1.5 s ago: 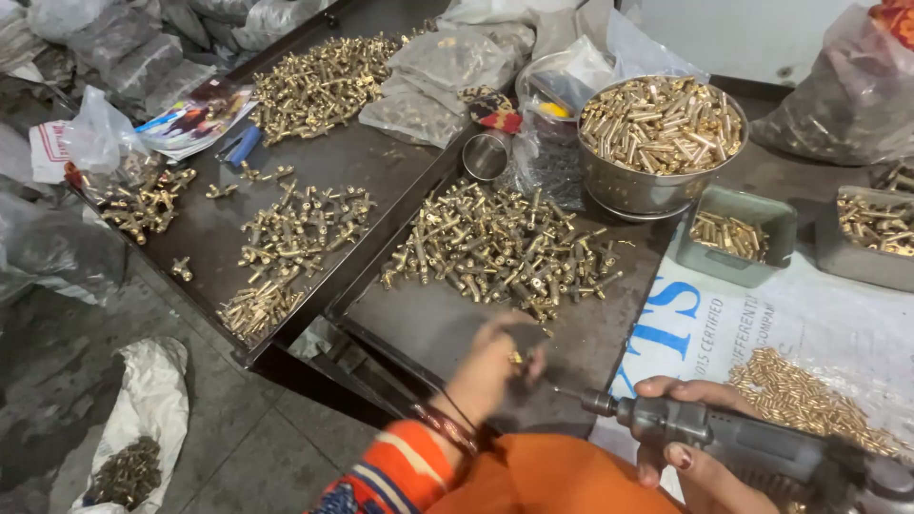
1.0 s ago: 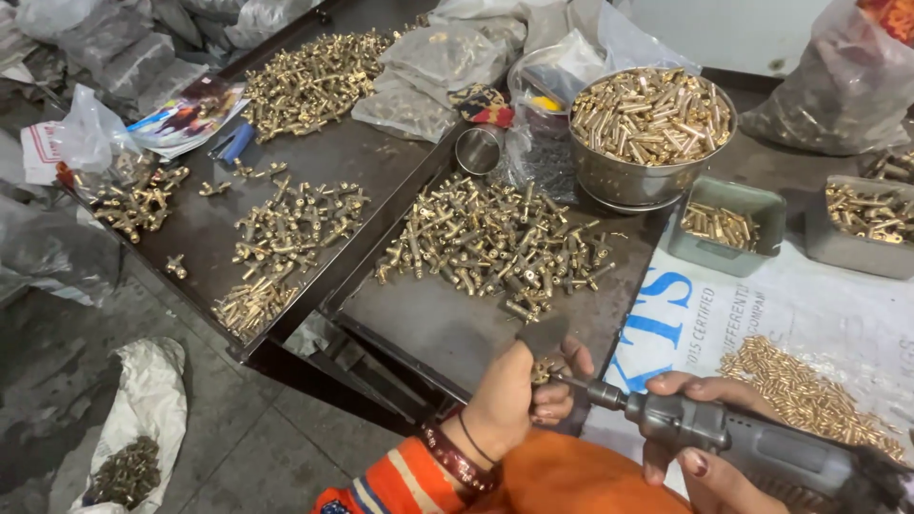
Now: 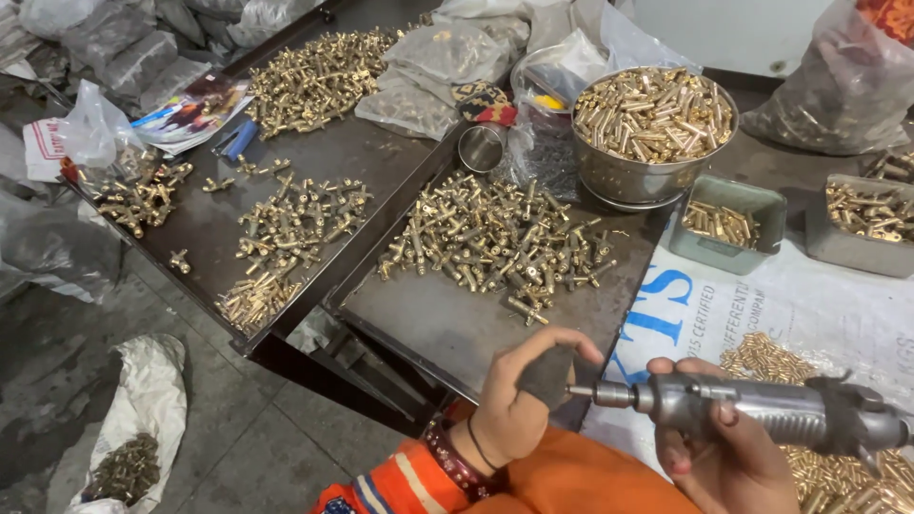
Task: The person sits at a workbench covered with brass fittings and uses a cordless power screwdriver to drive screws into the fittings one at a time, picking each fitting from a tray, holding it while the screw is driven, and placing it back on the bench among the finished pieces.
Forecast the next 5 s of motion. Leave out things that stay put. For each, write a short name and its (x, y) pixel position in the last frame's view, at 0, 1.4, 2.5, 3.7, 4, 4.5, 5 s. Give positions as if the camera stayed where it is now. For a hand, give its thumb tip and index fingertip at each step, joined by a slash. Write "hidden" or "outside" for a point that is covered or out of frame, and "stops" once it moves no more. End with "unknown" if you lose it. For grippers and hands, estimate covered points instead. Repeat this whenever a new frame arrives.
grey power screwdriver: (764, 410) (739, 432) (545, 207) (637, 384) stops
dark grip pad: (547, 374) (474, 313) (411, 190) (477, 197) (479, 199) (464, 243) (442, 253)
brass fitting: hidden (489, 322) (412, 212) (475, 221) (475, 222) (459, 268) (428, 282)
left hand: (562, 357)/(589, 360) (474, 317)/(492, 299) (419, 180)/(439, 201) (483, 191)/(499, 197) (481, 199)/(498, 196) (468, 236)/(486, 243) (445, 241)/(466, 247)
right hand: (726, 409)/(682, 370) (669, 434)/(671, 379) (551, 256)/(555, 216) (484, 235)/(490, 215) (501, 236)/(503, 232) (497, 293)/(498, 284) (448, 299)/(451, 283)

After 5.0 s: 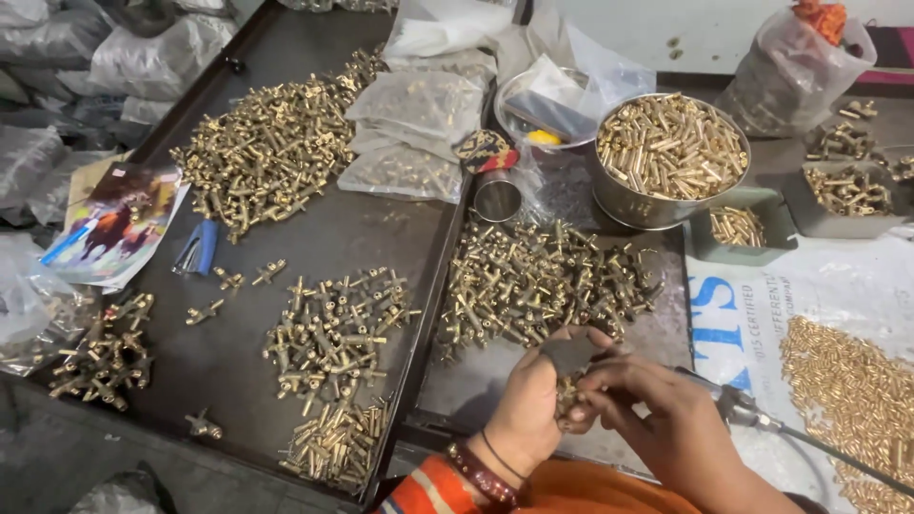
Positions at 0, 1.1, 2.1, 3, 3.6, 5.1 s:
grey power screwdriver: (728, 403) (665, 399) (818, 418) (812, 374) (813, 379) (694, 474)
dark grip pad: (568, 353) hidden (575, 333) (601, 320) (595, 318) (615, 390)
brass fitting: (567, 390) hidden (590, 363) (613, 347) (605, 349) (602, 424)
left hand: (564, 337)/(596, 342) (625, 413)/(618, 390) (581, 319)/(627, 352) (616, 310)/(648, 314) (605, 302)/(643, 324) (634, 398)/(670, 416)
right hand: (596, 403)/(593, 385) (744, 500)/(736, 500) (750, 436)/(766, 375) (780, 374)/(758, 336) (786, 391)/(762, 335) outside/(722, 507)

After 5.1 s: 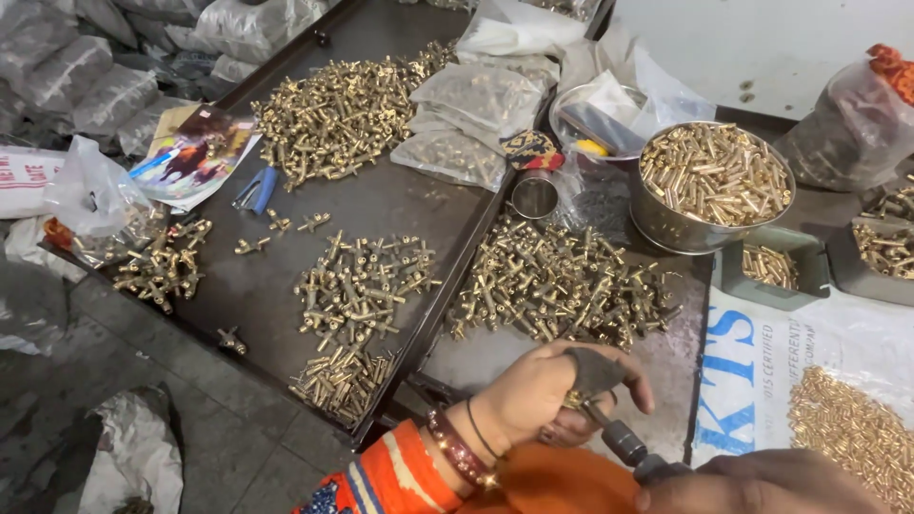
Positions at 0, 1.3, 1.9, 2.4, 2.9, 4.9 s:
grey power screwdriver: (657, 470) (659, 470) (707, 479) (782, 440) (793, 474) (655, 480)
dark grip pad: (594, 371) (603, 359) (565, 300) (610, 345) (674, 408) (586, 358)
brass fitting: (576, 400) (581, 388) (560, 334) hidden hidden (574, 394)
left hand: (610, 381)/(640, 404) (620, 360)/(640, 398) (576, 323)/(611, 344) (748, 497)/(742, 396) (712, 432)/(711, 385) (602, 345)/(622, 397)
right hand: outside/(675, 498) outside/(680, 500) (713, 497)/(701, 470) unknown

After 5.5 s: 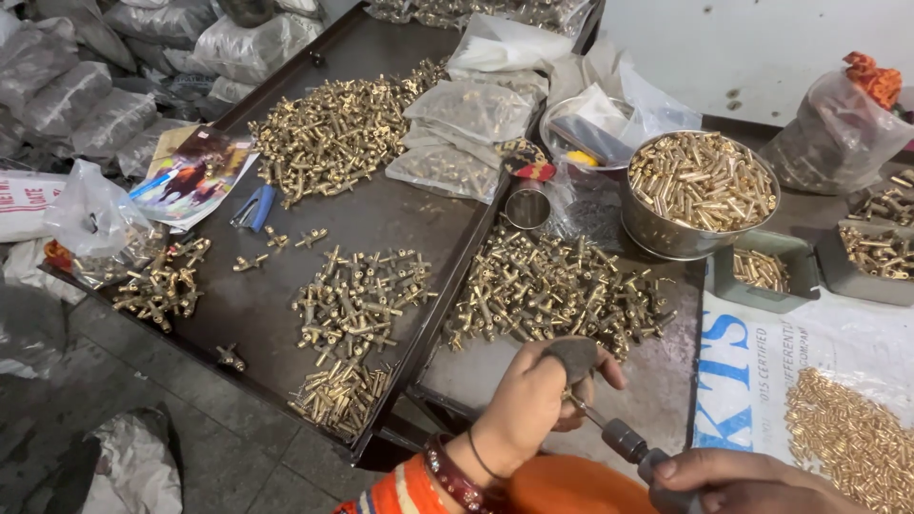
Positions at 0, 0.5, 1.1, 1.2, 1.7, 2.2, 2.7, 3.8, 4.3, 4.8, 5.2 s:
grey power screwdriver: (664, 478) (664, 480) (750, 482) (749, 481) (763, 456) (774, 461) (766, 467) (761, 430) (776, 420) (745, 417) (730, 441)
dark grip pad: (571, 357) (574, 361) hidden hidden hidden (571, 316) (575, 318) hidden (491, 232) (545, 349) (548, 340)
brass fitting: (567, 393) (565, 397) (691, 469) (690, 465) (652, 405) (573, 350) (573, 356) hidden hidden hidden hidden
brass fitting: hidden hidden hidden hidden hidden hidden hidden hidden (505, 241) (545, 372) (547, 374)
left hand: (585, 347)/(610, 385) (584, 350)/(614, 389) outside/(741, 434) (718, 512)/(741, 440) (698, 447)/(713, 396) (575, 299)/(604, 349) (583, 308)/(627, 338) (537, 300)/(552, 274) (500, 243)/(508, 220) (540, 350)/(552, 349) (554, 331)/(559, 368)
right hand: outside/(715, 511) outside/(720, 498) (627, 506)/(632, 461) (624, 497)/(631, 451) (661, 444)/(681, 396) (700, 467)/(733, 402) (698, 476)/(728, 414) (696, 432)/(719, 386) (700, 415)/(720, 374) (661, 430)/(672, 382) (653, 448)/(668, 397)

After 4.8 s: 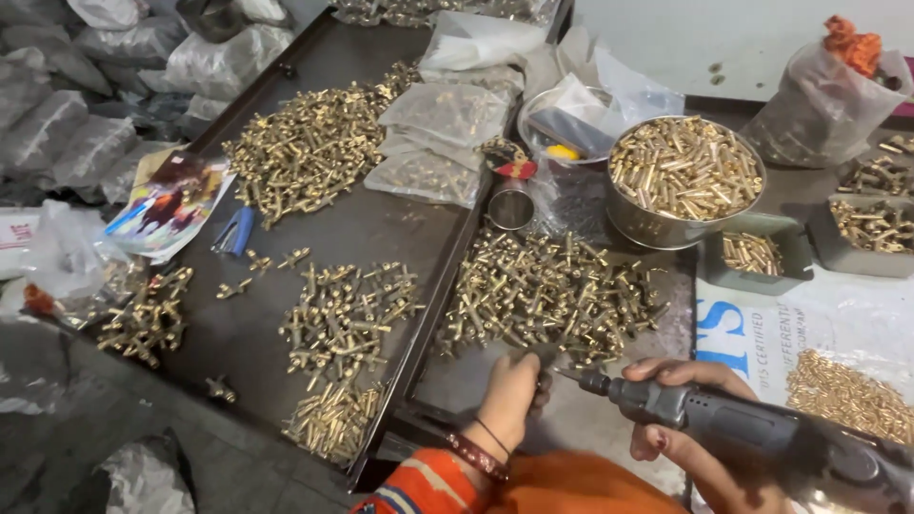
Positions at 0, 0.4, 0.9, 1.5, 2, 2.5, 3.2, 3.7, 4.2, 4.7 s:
grey power screwdriver: (743, 425) (728, 452) (743, 477) (725, 502) (727, 505) (732, 497) (744, 454) (738, 437) (708, 487) outside
dark grip pad: (540, 357) (538, 352) (518, 340) (521, 371) (521, 386) hidden hidden (526, 336) (512, 373) (517, 383)
brass fitting: (544, 377) (544, 382) (540, 370) (534, 395) (539, 407) (457, 320) (374, 231) stops
brass fitting: hidden hidden hidden hidden hidden hidden hidden (531, 364) (522, 405) (521, 430)
left hand: (535, 358)/(547, 356) (544, 342)/(551, 380) (519, 325)/(562, 374) (528, 359)/(559, 391) (531, 386)/(560, 400) (405, 312)/(384, 292) (524, 329)/(528, 306) (522, 328)/(538, 337) (511, 365)/(537, 396) (523, 379)/(541, 418)
right hand: (658, 442)/(665, 391) (650, 462)/(661, 408) (666, 488)/(685, 425) outside/(669, 452) (701, 498)/(673, 469) outside/(682, 449) (676, 463)/(688, 413) (661, 447)/(675, 397) (640, 507)/(653, 441) outside

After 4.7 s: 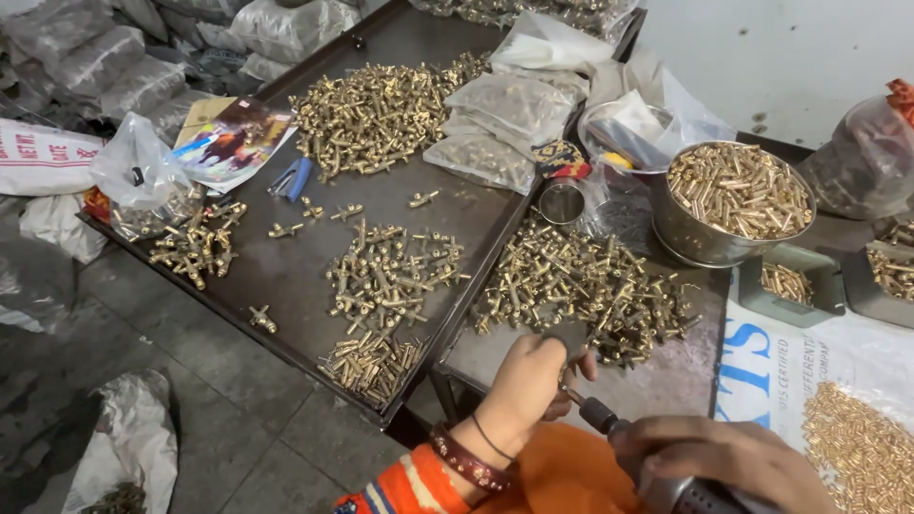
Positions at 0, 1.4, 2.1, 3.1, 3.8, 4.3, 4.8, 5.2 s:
grey power screwdriver: (693, 488) (670, 408) (628, 441) (702, 455) (754, 437) (757, 442) (741, 451) (719, 457)
dark grip pad: (566, 337) hidden hidden (511, 269) (569, 327) (567, 338) (522, 325) hidden
left hand: (571, 335)/(584, 371) (433, 229)/(424, 200) (514, 309)/(506, 273) (507, 277)/(513, 263) (571, 317)/(592, 351) (577, 329)/(597, 351) (519, 337)/(541, 339) (542, 350)/(557, 321)
right hand: (673, 484)/(663, 457) (762, 443)/(750, 435) (667, 467)/(655, 470) (704, 467)/(688, 438) (680, 445)/(701, 392) (693, 454)/(705, 393) (672, 465)/(690, 409) (655, 466)/(674, 416)

